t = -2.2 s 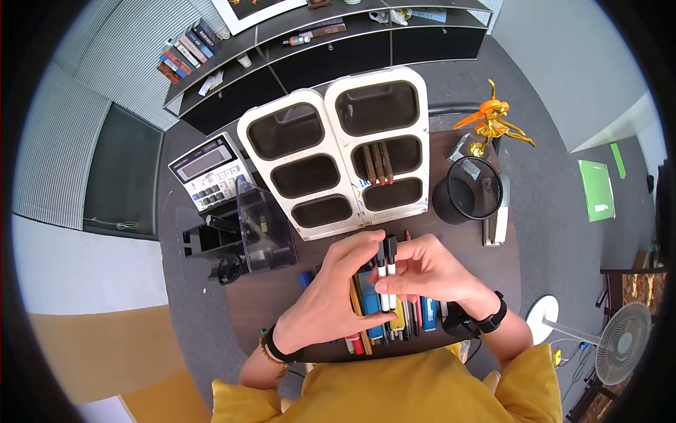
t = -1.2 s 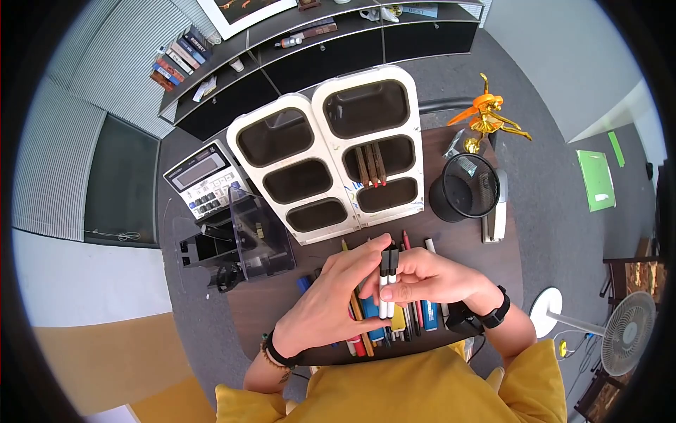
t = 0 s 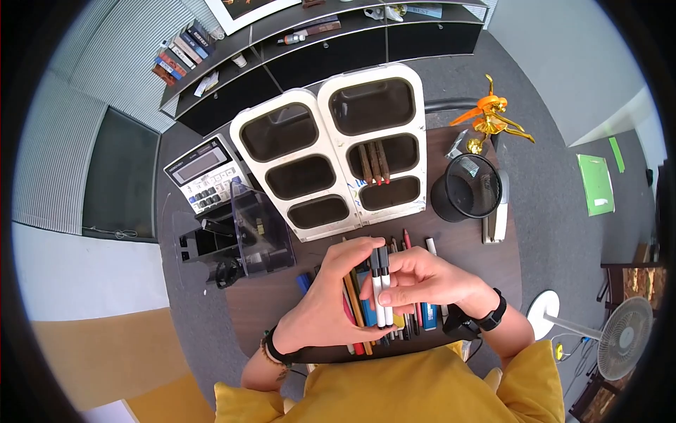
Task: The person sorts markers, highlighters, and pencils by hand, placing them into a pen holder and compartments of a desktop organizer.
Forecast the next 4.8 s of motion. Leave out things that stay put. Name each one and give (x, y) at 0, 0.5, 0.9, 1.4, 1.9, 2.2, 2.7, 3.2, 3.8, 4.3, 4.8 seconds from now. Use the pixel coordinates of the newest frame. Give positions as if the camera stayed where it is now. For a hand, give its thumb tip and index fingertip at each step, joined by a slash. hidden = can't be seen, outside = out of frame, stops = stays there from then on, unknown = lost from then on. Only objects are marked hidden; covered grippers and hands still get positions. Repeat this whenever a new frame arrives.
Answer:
left hand: (389, 323)/(374, 248) (390, 330)/(369, 242) (389, 329)/(373, 238) (388, 328)/(386, 245) (388, 329)/(387, 247) (388, 329)/(384, 243) (388, 325)/(382, 244) (389, 341)/(369, 250) (385, 318)/(371, 241) (383, 313)/(368, 230) (381, 307)/(369, 231)
right hand: (378, 297)/(362, 297) (384, 294)/(354, 295) (382, 281)/(352, 276) (383, 276)/(358, 285) (383, 277)/(360, 288) (385, 275)/(361, 287) (383, 278)/(360, 290) (390, 295)/(357, 299) (377, 283)/(361, 284) (377, 277)/(369, 275) (381, 279)/(371, 270)

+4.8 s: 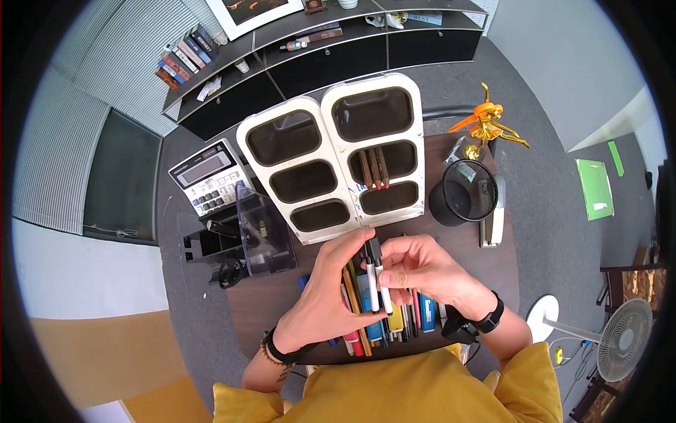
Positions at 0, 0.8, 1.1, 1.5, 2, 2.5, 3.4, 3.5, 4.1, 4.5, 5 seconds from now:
pair of white markers with black caps: (377, 277) (378, 277) (379, 276) (380, 275) (380, 276) (379, 281) (392, 231) (365, 149) (296, 146) (281, 137) (285, 143)
left hand: (380, 308)/(369, 233) (386, 317)/(370, 234) (385, 320)/(367, 234) (383, 314)/(365, 233) (383, 313)/(366, 232) (379, 318)/(370, 237) (371, 335)/(318, 258) (352, 303)/(319, 279) (338, 278)/(330, 290) (343, 276)/(334, 286) (346, 272)/(339, 284)
right hand: (380, 279)/(370, 272) (381, 278)/(366, 271) (380, 276)/(374, 275) (382, 273)/(374, 273) (382, 274)/(369, 271) (381, 273)/(364, 266) (369, 227)/(368, 199) (323, 190)/(320, 136) (280, 183)/(251, 169) (282, 178)/(251, 165) unknown

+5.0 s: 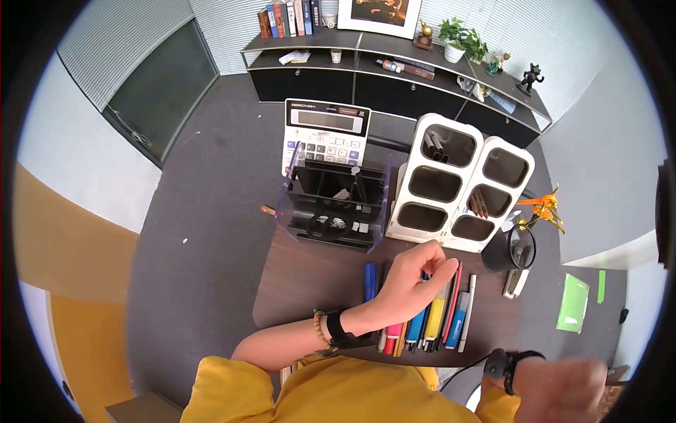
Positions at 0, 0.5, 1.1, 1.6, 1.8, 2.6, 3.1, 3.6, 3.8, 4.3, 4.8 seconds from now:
thick blue marker: (370, 284) (370, 284) (370, 284) (370, 284) (370, 284) (370, 284) (370, 284) (370, 284) (370, 284) (370, 284) (373, 299)
left hand: (454, 264)/(438, 274) (440, 249)/(429, 274) (439, 259)/(399, 288) (412, 297)/(375, 285) (408, 299)/(375, 286) (413, 292)/(385, 284) (406, 406)/(383, 393) outside outside (400, 347)/(410, 277) (373, 338)/(387, 264)

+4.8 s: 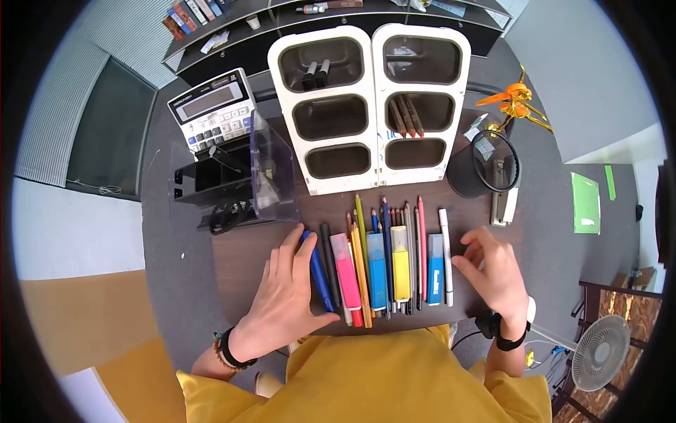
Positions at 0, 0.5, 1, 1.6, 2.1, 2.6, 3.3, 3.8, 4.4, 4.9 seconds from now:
thick blue marker: (318, 273) (319, 278) (336, 292) (376, 251) (403, 231) (419, 228) (404, 235) (420, 218) stops
slim white pen: (447, 257) (450, 256) (430, 277) (392, 252) (418, 235) (428, 228) (415, 238) (431, 227) stops
dark gray marker: (331, 265) (331, 265) (331, 265) (331, 265) (331, 265) (332, 272) (390, 248) (407, 223) stops
pink highlighter: (345, 272) (345, 272) (345, 272) (345, 272) (345, 272) (345, 272) (345, 272) (345, 272) (349, 276) (324, 283)
left hand: (331, 315)/(311, 233) (328, 312)/(318, 234) (352, 341)/(336, 239) (385, 314)/(362, 178) (329, 316)/(320, 223) (342, 307)/(334, 221) (398, 300)/(392, 177) (366, 311)/(345, 206) (359, 313)/(346, 229) (330, 314)/(323, 241)
right hand: (459, 261)/(468, 246) (452, 256)/(458, 242) (431, 293)/(427, 261) (370, 244)/(351, 230) (398, 208)/(381, 222) (405, 212)/(396, 217) (397, 211)/(366, 212) (416, 197)/(383, 200) (410, 200)/(386, 201) (409, 199)/(386, 201)

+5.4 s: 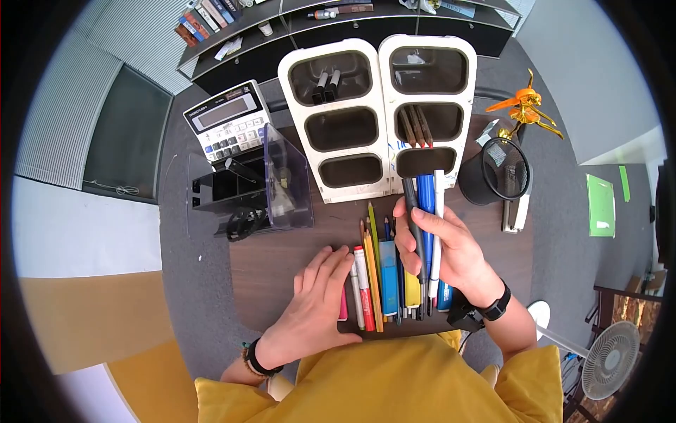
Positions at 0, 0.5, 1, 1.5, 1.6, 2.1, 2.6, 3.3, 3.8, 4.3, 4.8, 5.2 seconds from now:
thick blue marker: (428, 224) (427, 226) (416, 237) (413, 241) (414, 239) (413, 241) (409, 245) stops
slim white pen: (437, 236) (437, 237) (428, 243) (426, 246) (426, 244) (425, 245) stops
dark gray marker: (416, 231) (415, 232) (404, 240) (401, 245) (402, 244) (399, 240) stops
white marker with green end: (357, 295) (356, 296) (356, 294) (392, 244) (393, 242) (391, 242) (387, 245) stops
left hand: (358, 336)/(350, 257) (366, 330)/(358, 256) (370, 330)/(342, 243) (393, 296)/(396, 187) (394, 297)/(394, 187) (396, 298)/(389, 183) (395, 299)/(387, 186) (395, 299)/(386, 189) stops
right hand: (419, 208)/(396, 211) (419, 210)/(395, 212) (410, 218)/(382, 217) (405, 222)/(372, 212) (407, 222)/(374, 210) (396, 244)/(371, 214) (392, 252)/(367, 225) (392, 250)/(369, 231) (394, 249)/(365, 226) (393, 250)/(370, 230) stops

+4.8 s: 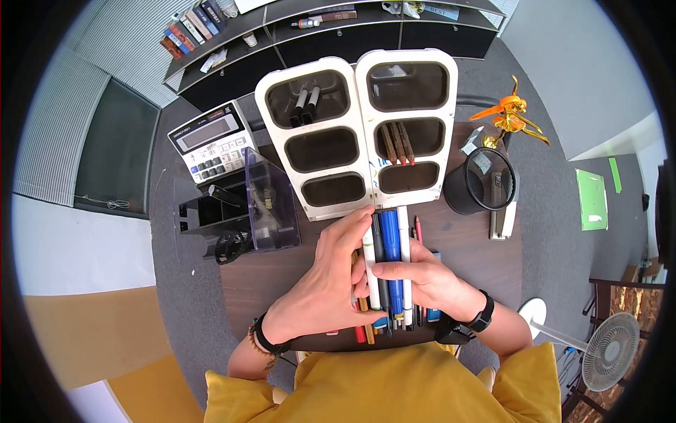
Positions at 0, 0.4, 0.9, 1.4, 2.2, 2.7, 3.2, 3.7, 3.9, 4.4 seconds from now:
right hand: (377, 268)/(355, 250) (378, 268)/(356, 249) (377, 266)/(352, 239) (376, 267)/(356, 254) (376, 267)/(353, 242) (376, 266)/(352, 242) (376, 266)/(351, 242) (376, 267)/(355, 245) (376, 267)/(355, 241) (384, 258)/(361, 232)

